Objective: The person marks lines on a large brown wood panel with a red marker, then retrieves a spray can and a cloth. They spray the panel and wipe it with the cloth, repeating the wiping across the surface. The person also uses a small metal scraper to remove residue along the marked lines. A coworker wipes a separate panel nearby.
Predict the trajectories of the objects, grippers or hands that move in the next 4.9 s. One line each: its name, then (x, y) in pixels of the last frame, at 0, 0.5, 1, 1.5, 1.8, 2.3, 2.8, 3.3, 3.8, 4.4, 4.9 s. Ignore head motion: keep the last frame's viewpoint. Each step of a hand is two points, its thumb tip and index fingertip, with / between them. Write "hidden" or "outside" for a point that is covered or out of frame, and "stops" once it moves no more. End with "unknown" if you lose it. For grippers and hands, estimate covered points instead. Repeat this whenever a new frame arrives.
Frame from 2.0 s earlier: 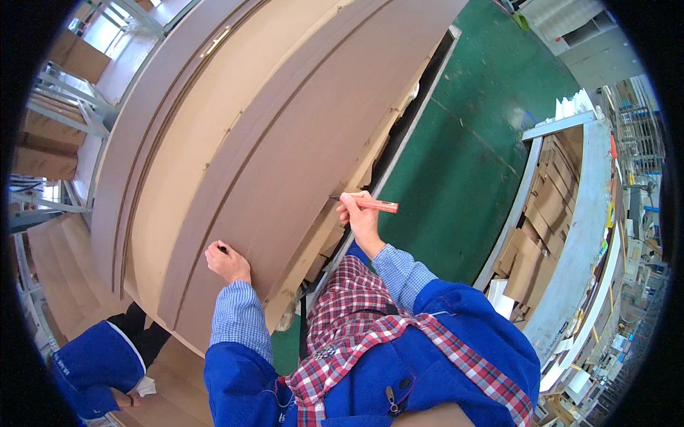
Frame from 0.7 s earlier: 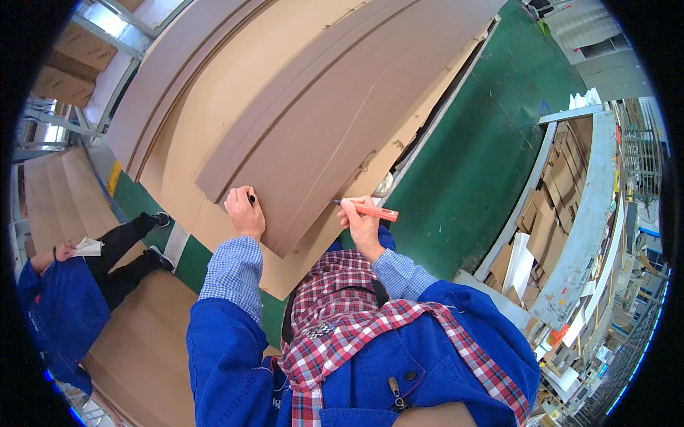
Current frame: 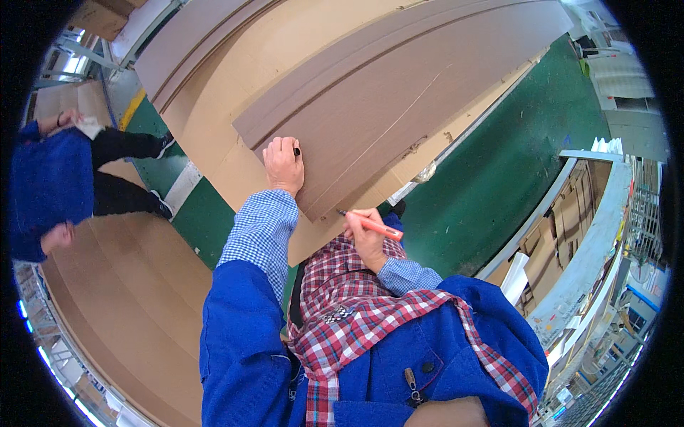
red marker: (373, 225) (374, 220) (337, 235) (371, 219) (372, 217) (435, 179) (344, 81) (256, 77) (245, 87) (246, 82) (234, 88)
right hand: (350, 216)/(354, 214) (351, 210)/(357, 207) (317, 233)/(321, 232) (348, 212)/(352, 210) (349, 212)/(353, 208) (412, 163)/(418, 164) (316, 97)/(314, 87) (244, 100)/(249, 96) (237, 109)/(241, 105) (240, 105)/(244, 102) (232, 114)/(237, 107)

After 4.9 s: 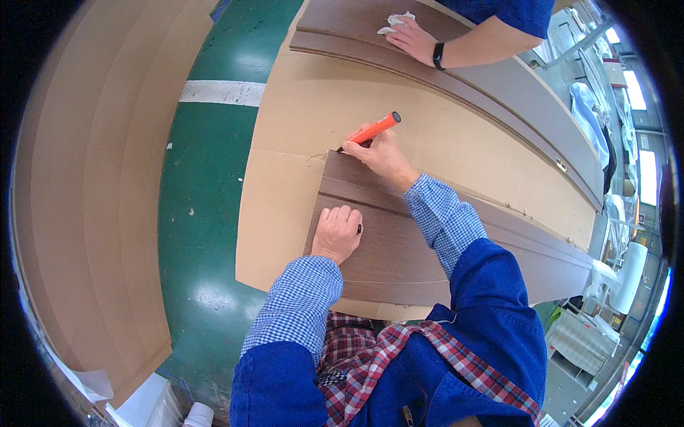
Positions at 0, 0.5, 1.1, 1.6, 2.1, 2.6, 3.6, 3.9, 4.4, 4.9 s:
red marker: (372, 131) (454, 163) (523, 193) (546, 210) (564, 226) (575, 236) (585, 252) (584, 280) (574, 330) (547, 370)
black marker cap: (360, 228) (350, 226) (477, 239) (461, 233) (537, 269) (561, 267) (563, 267) (563, 264) (571, 315) (549, 349)
left hand: (357, 218)/(354, 222) (351, 215)/(349, 218) (481, 233)/(478, 236) (465, 228)/(462, 230) (535, 268)/(539, 267) (560, 264)/(562, 264) (562, 263)/(564, 264) (563, 262)/(565, 262) (571, 319)/(570, 316) (545, 353)/(545, 353)
right hand: (347, 147)/(355, 145) (441, 175)/(445, 175) (520, 208)/(520, 208) (545, 223)/(544, 222) (564, 236)/(563, 237) (576, 243)/(575, 244) (586, 255)/(587, 257) (588, 274)/(588, 274) (578, 324)/(576, 324) (553, 366)/(554, 365)

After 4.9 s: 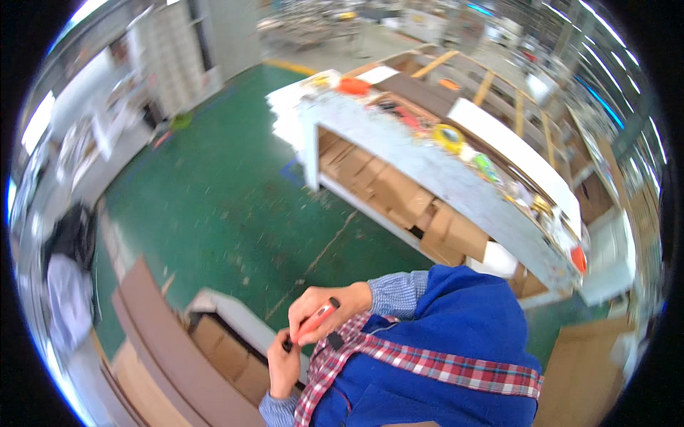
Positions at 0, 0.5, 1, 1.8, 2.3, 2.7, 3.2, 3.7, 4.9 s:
red marker: (317, 318) (437, 257) (486, 226) (466, 168) (379, 118) (412, 113) (411, 113) hidden hidden
black marker cap: (287, 345) hidden hidden (460, 147) hidden hidden hidden hidden hidden
green spray can: (485, 167) (485, 167) (485, 167) (485, 167) (485, 167) (485, 167) (487, 184) (487, 182) hidden
crumpled off-white cloth: hidden (512, 196) (512, 196) (512, 196) (512, 196) (512, 196) (512, 196) (515, 191) outside
small metal scraper blade: hidden hidden hidden hidden hidden (515, 221) hidden hidden outside
left hand: (299, 342)/(296, 333) (419, 269)/(421, 273) (471, 226)/(468, 234) (466, 163)/(465, 163) (387, 117)/(382, 114) (437, 127)/(435, 121) (484, 173)/(475, 192) (486, 180)/(477, 191) (569, 345)/(563, 345)
right hand: (307, 344)/(301, 339) (438, 269)/(432, 262) (498, 218)/(489, 207) (481, 163)/(480, 163) (522, 214)/(522, 216) (518, 221)/(518, 223) (519, 201)/(514, 207) (513, 193)/(517, 199) outside

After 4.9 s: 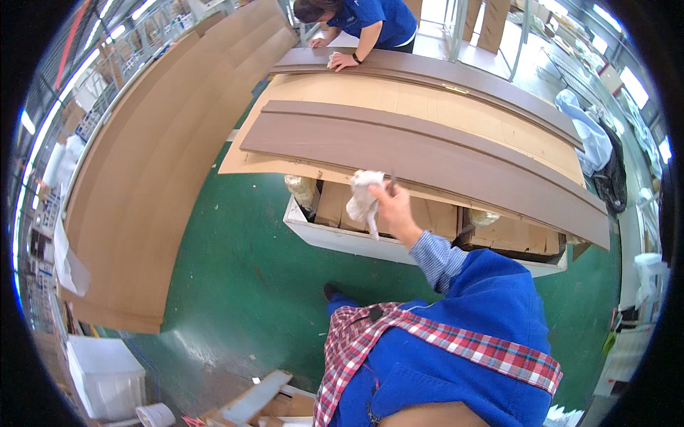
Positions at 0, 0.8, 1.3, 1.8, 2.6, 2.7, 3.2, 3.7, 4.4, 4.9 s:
green spray can: hidden (315, 126) (338, 132) hidden hidden hidden hidden hidden hidden hidden
crumpled off-white cloth: (366, 197) (430, 156) hidden hidden hidden hidden hidden hidden hidden hidden
small metal scraper blade: (392, 185) (396, 159) (397, 149) hidden hidden hidden hidden hidden hidden hidden
left hand: (225, 392)/(226, 385) (326, 138)/(309, 124) (319, 164)/(316, 158) (240, 312)/(245, 320) (213, 391)/(217, 387) (215, 393)/(218, 390) outside outside outside unknown
right hand: (372, 187)/(375, 188) (391, 162)/(400, 156) (387, 145)/(403, 157) (248, 216)/(252, 216) (158, 347)/(159, 346) (153, 363)/(154, 362) (148, 358)/(149, 356) outside/(149, 426) outside outside

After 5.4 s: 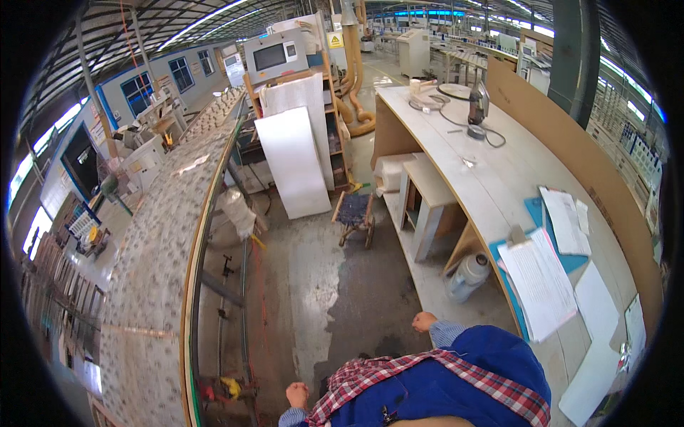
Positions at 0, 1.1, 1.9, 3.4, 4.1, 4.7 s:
left hand: (303, 384)/(307, 386) (304, 173)/(304, 178) (305, 105)/(300, 104) (314, 103)/(312, 101) (318, 105)/(318, 107) (319, 113)/(316, 116)
right hand: (413, 327)/(415, 328) (377, 178)/(379, 180) (328, 137)/(330, 140) (314, 103)/(316, 104) (321, 103)/(329, 103) (326, 102)/(332, 103)

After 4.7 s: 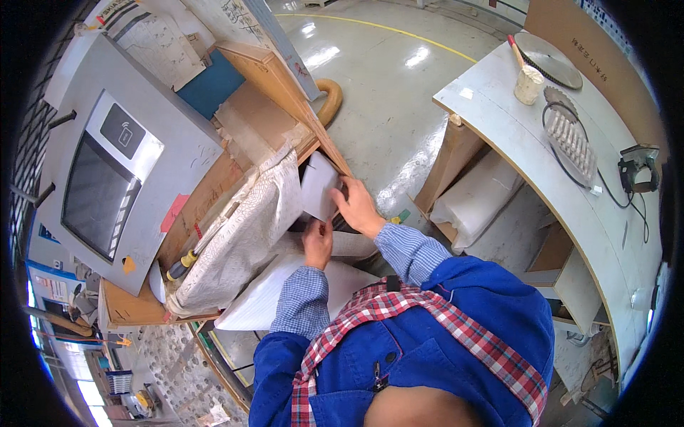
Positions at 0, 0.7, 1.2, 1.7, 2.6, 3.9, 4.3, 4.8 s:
large gray sandpaper sheet: (318, 187) (313, 188) (319, 182) (323, 179) (285, 178) hidden hidden hidden
small gray sandpaper piece: hidden hidden (332, 206) (322, 219) hidden outside outside hidden
left hand: (330, 220)/(325, 227) (335, 233)/(336, 222) (318, 205)/(318, 191) (317, 188)/(308, 186) (289, 179)/(289, 175) outside unknown
right hand: (334, 191)/(344, 178) (321, 221)/(329, 209) (337, 211)/(344, 212) (327, 229)/(340, 237) (417, 277)/(408, 290) outside outside unknown

